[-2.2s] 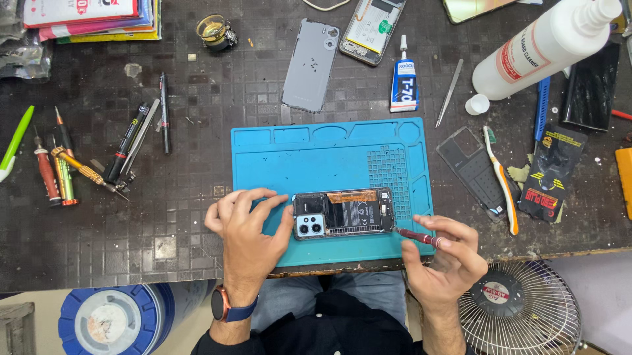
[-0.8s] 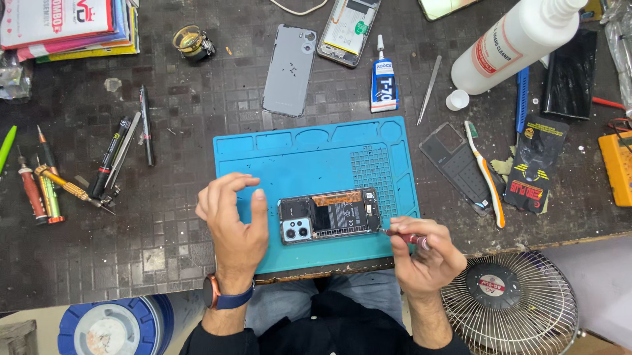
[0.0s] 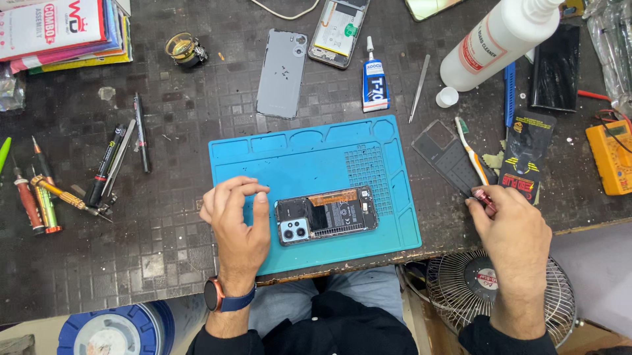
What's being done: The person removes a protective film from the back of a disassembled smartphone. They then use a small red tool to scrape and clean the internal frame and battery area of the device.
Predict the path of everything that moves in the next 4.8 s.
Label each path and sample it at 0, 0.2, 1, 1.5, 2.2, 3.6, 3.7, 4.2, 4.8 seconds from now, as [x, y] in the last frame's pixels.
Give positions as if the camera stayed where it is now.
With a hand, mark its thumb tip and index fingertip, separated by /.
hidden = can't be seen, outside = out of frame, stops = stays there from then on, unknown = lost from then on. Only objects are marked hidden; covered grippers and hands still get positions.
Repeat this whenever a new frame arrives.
red precision screwdriver: [483, 197] [481, 198] [482, 173] [465, 163] [413, 219] [413, 226] [411, 228] [408, 230] [395, 226]
dark phone back panel: [447, 158] [447, 158] [455, 159] [450, 145] stops
white and orange toothbrush: [478, 167] [478, 167] [487, 136] [484, 135] [489, 141] stops
right hand: [469, 202]/[481, 194] [472, 201]/[484, 200] [465, 186]/[478, 148] [459, 172]/[470, 149] [401, 221]/[438, 200] [396, 226]/[437, 213] [396, 228]/[437, 213] [392, 231]/[428, 215] [391, 227]/[404, 209]

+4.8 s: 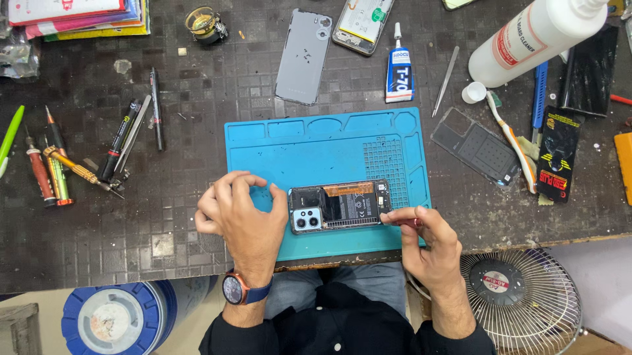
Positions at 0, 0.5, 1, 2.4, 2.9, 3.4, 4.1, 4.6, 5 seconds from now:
right hand: [402, 223]/[419, 205] [396, 227]/[409, 215] [395, 229]/[415, 216] [400, 234]/[430, 230] [409, 230]/[439, 227] [403, 234]/[437, 232] stops

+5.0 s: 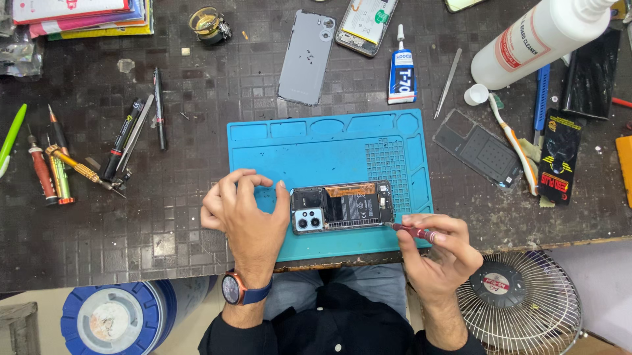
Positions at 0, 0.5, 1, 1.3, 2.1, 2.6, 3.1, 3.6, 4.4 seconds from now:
red precision screwdriver: [415, 231] [416, 220] [426, 204] [435, 186] [402, 177] [410, 180] [415, 178] stops
left hand: [283, 188]/[270, 189] [329, 225]/[310, 204] [314, 211]/[317, 199] [270, 191]/[271, 178] [292, 191]/[288, 188] stops
right hand: [400, 234]/[440, 233] [406, 221]/[448, 209] [414, 204]/[455, 202] [430, 187]/[468, 183] [394, 183]/[417, 174] [407, 182]/[433, 173] [405, 178]/[436, 167] [418, 179]/[442, 171] [422, 183]/[444, 174]

